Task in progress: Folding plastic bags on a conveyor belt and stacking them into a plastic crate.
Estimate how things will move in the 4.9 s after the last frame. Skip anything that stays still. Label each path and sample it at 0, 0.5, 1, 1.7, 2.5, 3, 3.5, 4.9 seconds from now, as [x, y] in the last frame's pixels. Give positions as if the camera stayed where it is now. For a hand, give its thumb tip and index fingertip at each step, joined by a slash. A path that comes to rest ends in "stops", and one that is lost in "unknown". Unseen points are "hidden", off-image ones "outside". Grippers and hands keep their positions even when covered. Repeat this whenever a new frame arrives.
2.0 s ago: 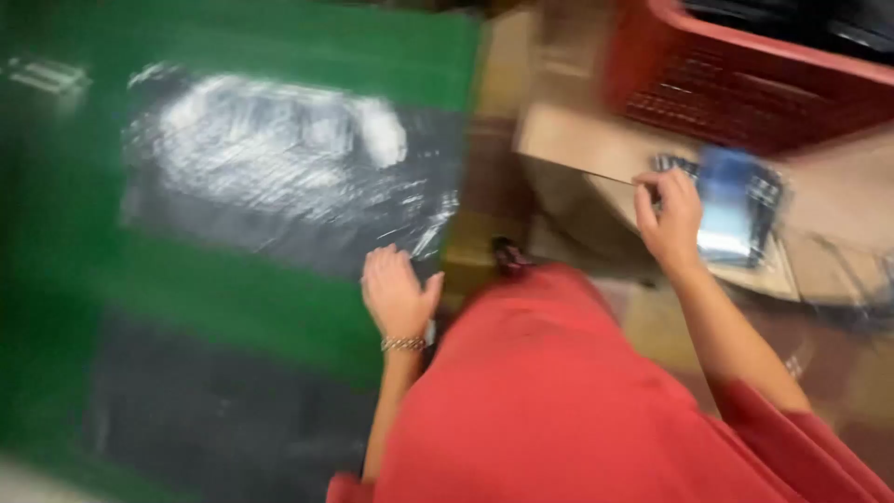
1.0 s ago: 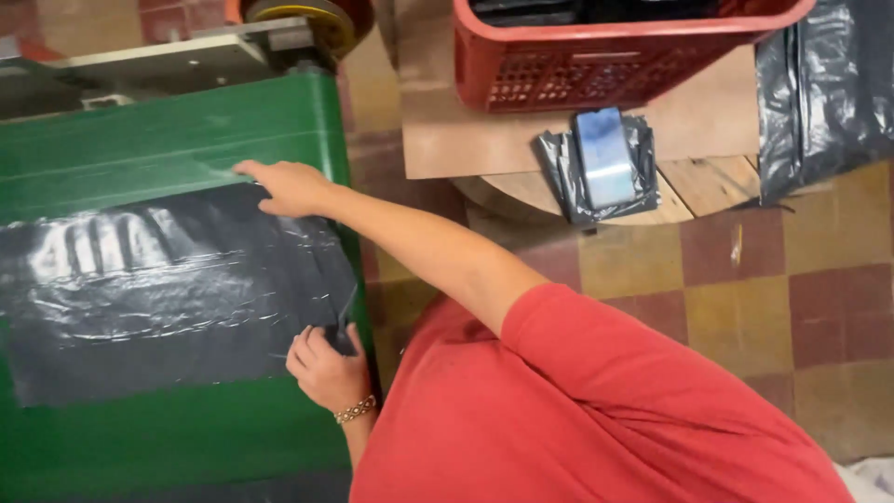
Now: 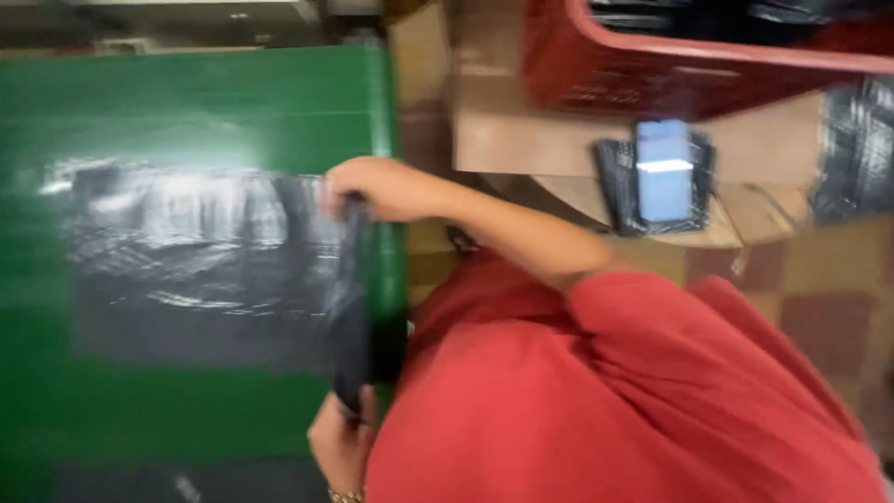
black plastic bag: [223, 272] [211, 277] [193, 284] [224, 318] [226, 313] [247, 296] [272, 248] [273, 249]
black plastic bag: [182, 483] [182, 483] [182, 483] [182, 483] [182, 483] [182, 483] [182, 483] outside
left hand: [365, 390]/[358, 413] [143, 355]/[134, 361] [158, 321]/[131, 339] [189, 422]/[199, 386] [295, 380]/[272, 392] [310, 334]/[327, 328] [252, 304]/[250, 318] outside
right hand: [379, 210]/[338, 216] [178, 196]/[184, 180] [175, 210]/[159, 159] [248, 213]/[208, 228] [295, 207]/[275, 215] [339, 328]/[314, 337] [310, 214]/[322, 200] [354, 478]/[323, 502]

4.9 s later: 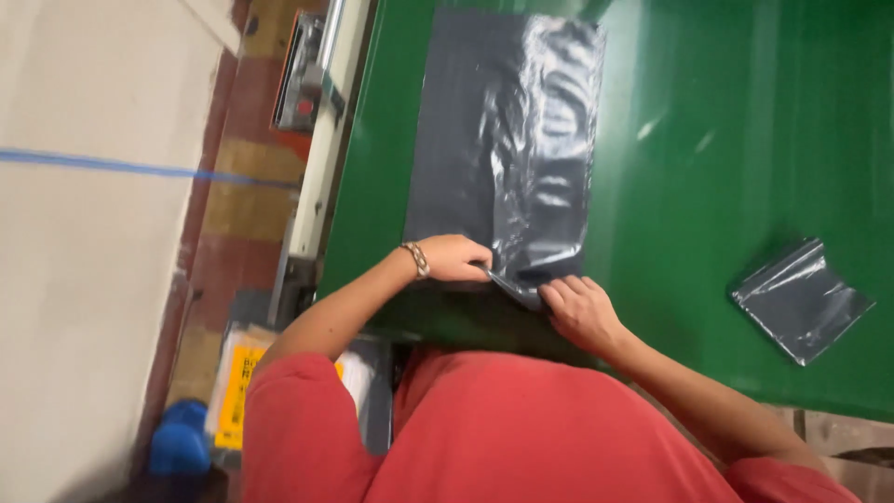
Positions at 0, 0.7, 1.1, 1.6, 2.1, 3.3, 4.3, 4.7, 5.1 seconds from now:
black plastic bag: [802, 300] [802, 300] [802, 300] [802, 300] [802, 300] [802, 300] [871, 367] outside outside
black plastic bag: [506, 154] [515, 111] [518, 104] [507, 129] [525, 123] [730, 255] outside outside outside
left hand: [492, 276]/[485, 272] [457, 73]/[436, 82] [535, 107]/[528, 92] [400, 82]/[424, 93] [461, 176]/[454, 176] [699, 233]/[691, 219] outside/[893, 315] outside outside
right hand: [551, 319]/[543, 291] [580, 66]/[594, 59] [566, 68]/[583, 53] [576, 159]/[560, 143] [484, 192]/[477, 145] [746, 281]/[791, 279] [889, 361]/outside outside outside

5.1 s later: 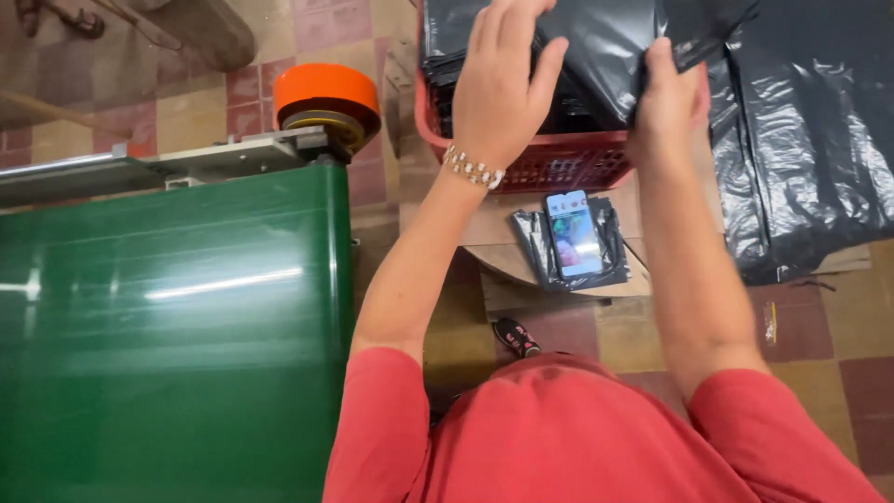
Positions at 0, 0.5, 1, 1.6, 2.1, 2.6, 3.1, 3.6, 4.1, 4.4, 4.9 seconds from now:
black plastic bag: [622, 59] [632, 41] [604, 64] [617, 76] hidden hidden hidden hidden hidden hidden hidden
black plastic bag: [617, 49] [634, 29] [609, 50] [604, 64] [604, 64] hidden hidden hidden hidden hidden hidden
black plastic bag: hidden hidden hidden hidden [31, 357] [31, 357] [132, 404] [105, 381] [105, 394] [102, 404] [7, 485]
left hand: [559, 37]/[551, 2] [572, 107]/[603, 42] [562, 129]/[597, 42] [590, 134]/[605, 58] [409, 384]/[390, 362] [364, 500]/[343, 489] [308, 383]/[272, 364] [320, 382]/[282, 362] [333, 387]/[278, 372] [323, 371]/[286, 378] [241, 464]/[240, 459]
right hand: [662, 41]/[675, 28] [607, 57]/[600, 56] [635, 128]/[617, 28] [621, 101]/[620, 20] [463, 327]/[446, 302] [301, 319]/[286, 307] [269, 261]/[270, 239] [266, 258]/[261, 232] [289, 265]/[302, 243] [255, 260]/[246, 233] [268, 283]/[252, 288]

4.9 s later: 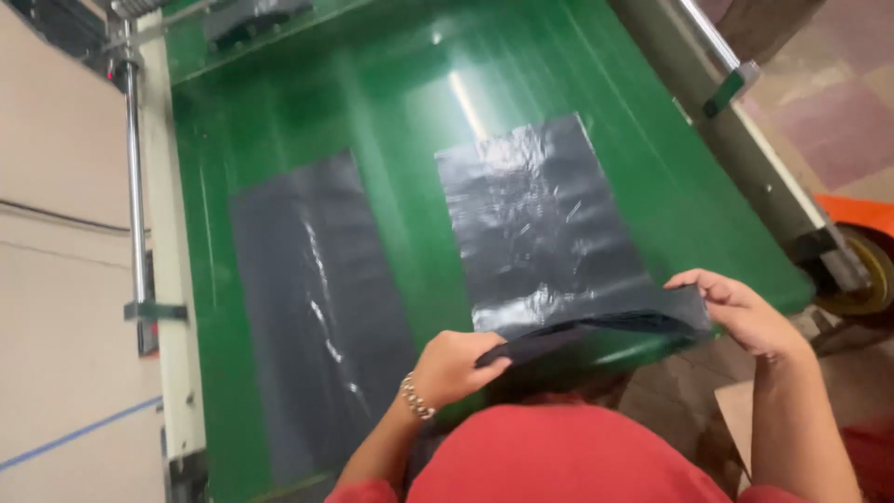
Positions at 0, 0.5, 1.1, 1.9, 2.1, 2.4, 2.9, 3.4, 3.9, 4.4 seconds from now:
black plastic bag: [548, 245] [529, 214] [531, 208] [530, 230] [533, 237] [535, 235] [532, 237] [569, 255] [566, 244] [558, 246]
left hand: [503, 362]/[501, 353] [466, 181]/[450, 180] [464, 175]/[447, 169] [423, 215]/[470, 218] [462, 237]/[455, 228] [526, 235]/[518, 209] [502, 286]/[492, 269] [512, 231]/[523, 253] [496, 320]/[471, 297] [368, 448]/[348, 420]
right hand: [687, 310]/[667, 289] [571, 169]/[587, 167] [557, 164]/[593, 144] [597, 218]/[599, 213] [606, 229]/[600, 227] [536, 228]/[520, 209] [558, 237]/[557, 199] [592, 296]/[582, 291] [574, 303]/[581, 287] [411, 460]/[373, 415]

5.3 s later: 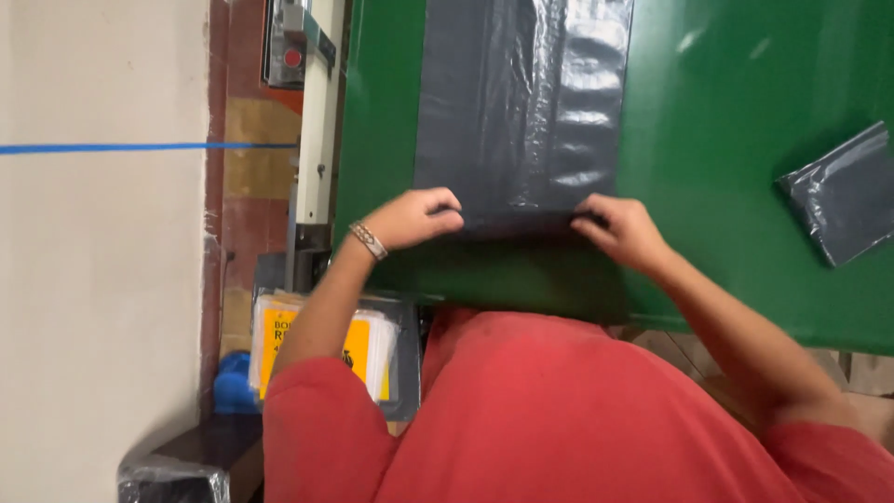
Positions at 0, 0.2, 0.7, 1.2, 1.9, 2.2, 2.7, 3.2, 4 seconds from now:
black plastic bag: [524, 105] [524, 93] [532, 42] [532, 32] [526, 56] [533, 53] [565, 114] [558, 105] [884, 184]
left hand: [460, 220]/[459, 213] [418, 121]/[429, 114] outside outside [457, 79]/[429, 34] [464, 100]/[456, 101] [513, 68]/[522, 130] [544, 77]/[527, 62] [882, 143]/[844, 132]
right hand: [577, 224]/[578, 217] [601, 112]/[603, 104] outside outside [588, 93]/[586, 95] [550, 111]/[537, 80] [552, 180]/[546, 174] [569, 125]/[566, 125] outside

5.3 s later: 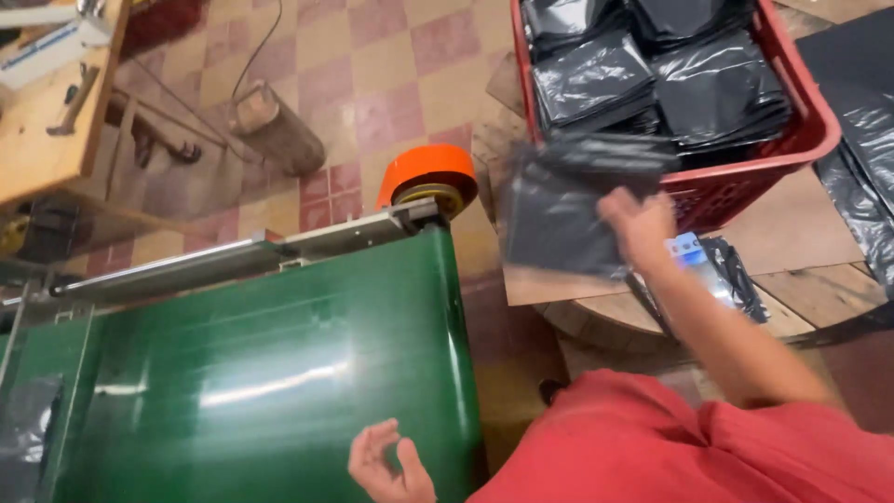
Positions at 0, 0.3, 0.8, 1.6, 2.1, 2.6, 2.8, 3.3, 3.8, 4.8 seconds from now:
black plastic bag: [584, 210] [739, 68] [726, 89] hidden hidden hidden hidden hidden hidden hidden
black plastic bag: [584, 200] [738, 57] [725, 80] hidden hidden hidden hidden hidden hidden hidden
black plastic bag: hidden hidden hidden outside outside outside outside outside outside [324, 402]
left hand: [398, 441]/[364, 433] [427, 446]/[400, 434] [424, 479]/[396, 459] outside unknown
right hand: [600, 202]/[655, 195] [770, 73]/[778, 63] [753, 76]/[753, 131] [323, 454]/[298, 422] unknown

